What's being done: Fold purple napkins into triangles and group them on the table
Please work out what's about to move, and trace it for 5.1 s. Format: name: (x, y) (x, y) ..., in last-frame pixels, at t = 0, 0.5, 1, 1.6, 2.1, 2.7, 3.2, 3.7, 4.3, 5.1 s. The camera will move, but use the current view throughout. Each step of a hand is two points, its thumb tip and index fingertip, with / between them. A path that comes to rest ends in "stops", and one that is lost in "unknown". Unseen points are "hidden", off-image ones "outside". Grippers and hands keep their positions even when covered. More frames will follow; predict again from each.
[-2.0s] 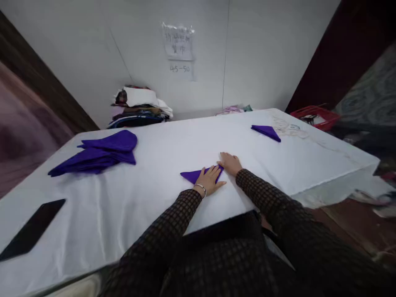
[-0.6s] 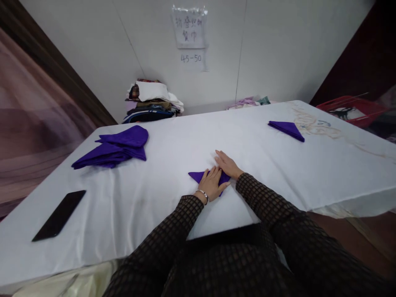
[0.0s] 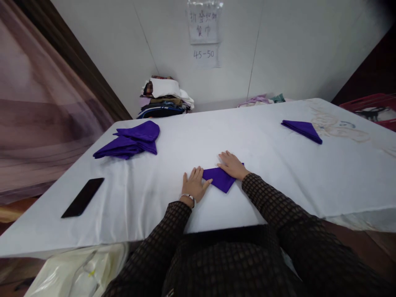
purple triangular folded napkin: (222, 177) (222, 177) (221, 177) (221, 176) (221, 177) (222, 178) (222, 178) (222, 177) (224, 168) (219, 166)
left hand: (211, 179)/(204, 168) (200, 170)/(200, 168) (195, 169)/(197, 165) (193, 173)/(200, 163) (197, 169)/(199, 164) (200, 172)/(202, 170) (200, 176)/(208, 170) (210, 184)/(221, 173) (214, 168)/(218, 167) (213, 165)/(210, 156)
right hand: (218, 164)/(218, 155) (218, 165)/(217, 157) (218, 165)/(218, 161) (219, 164)/(220, 164) (219, 165)/(223, 167) (219, 166)/(224, 170) (219, 166)/(224, 170) (219, 166)/(224, 168) (232, 155)/(224, 156) (230, 169)/(230, 161)

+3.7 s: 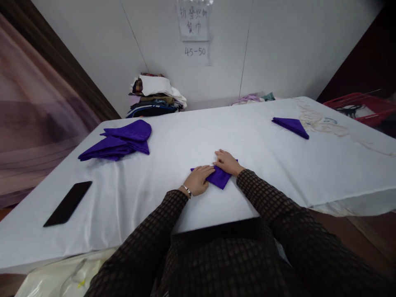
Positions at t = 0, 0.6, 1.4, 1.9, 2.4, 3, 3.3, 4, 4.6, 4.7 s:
purple triangular folded napkin: (217, 175) (219, 166) (213, 164) stops
left hand: (206, 182)/(216, 171) (209, 166)/(213, 165) (207, 163)/(204, 155) (196, 170)/(199, 169) (190, 171)/(192, 172) (223, 168)/(221, 158) (223, 168)/(221, 157) (217, 168)/(222, 158) (222, 168)/(221, 157) (222, 168)/(221, 157)
right hand: (213, 164)/(218, 166) (226, 153)/(218, 153) (225, 166)/(224, 158) (226, 166)/(222, 165) (227, 168)/(224, 168) (229, 169)/(224, 167) (238, 176)/(234, 171) (198, 174)/(203, 156) (216, 178)/(219, 161) (217, 179)/(220, 162)

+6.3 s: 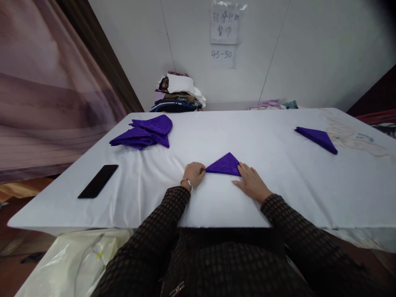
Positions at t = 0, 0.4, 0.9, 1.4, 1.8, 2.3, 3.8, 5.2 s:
left hand: (203, 171)/(205, 170) (202, 171)/(205, 172) (232, 167)/(232, 157) (230, 167)/(230, 157) (232, 167)/(229, 156) (232, 168)/(231, 156) (234, 170)/(232, 158) (236, 168)/(232, 157)

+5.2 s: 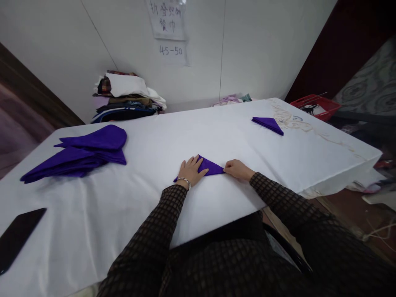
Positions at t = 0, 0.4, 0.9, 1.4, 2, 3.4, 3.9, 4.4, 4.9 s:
left hand: (208, 169)/(203, 158) (208, 169)/(203, 159) (207, 169)/(203, 159) (204, 171)/(203, 159) (186, 180)/(181, 168) (171, 183)/(174, 183) (201, 187)/(195, 171) (193, 168)/(193, 167) (194, 167)/(193, 166)
right hand: (225, 170)/(227, 173) (225, 169)/(225, 171) (210, 182)/(207, 167) (194, 178)/(194, 158) (194, 179)/(195, 162) unknown

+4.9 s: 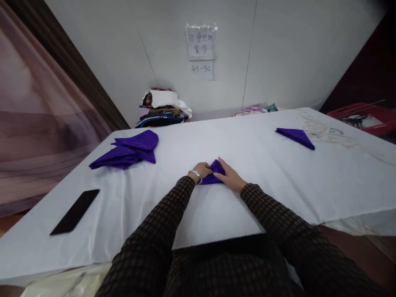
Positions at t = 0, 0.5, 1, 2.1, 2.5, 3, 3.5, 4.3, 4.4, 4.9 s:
left hand: (212, 172)/(211, 171) (209, 168)/(207, 166) (207, 179)/(214, 180) (230, 187)/(231, 176) (230, 188)/(233, 177) (231, 189)/(233, 179) (219, 190)/(215, 176) (192, 176)/(194, 176) stops
right hand: (215, 174)/(218, 158) (227, 176)/(222, 169) (237, 166)/(232, 166) (242, 171)/(238, 168) (241, 170)/(238, 170) (230, 182)/(227, 172) (230, 187)/(227, 172) stops

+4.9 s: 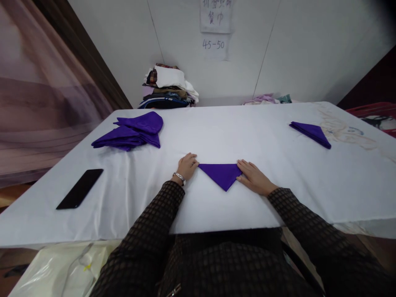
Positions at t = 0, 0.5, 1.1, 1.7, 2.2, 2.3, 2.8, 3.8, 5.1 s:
left hand: (197, 163)/(198, 165) (203, 162)/(204, 161) (235, 192)/(234, 175) stops
right hand: (237, 178)/(235, 163) (237, 178)/(235, 164) (237, 178)/(235, 163) (242, 173)/(242, 160) (246, 173)/(244, 164) (251, 166)/(249, 166) (241, 157)/(248, 167) (242, 161)/(247, 164) (244, 161)/(247, 163)

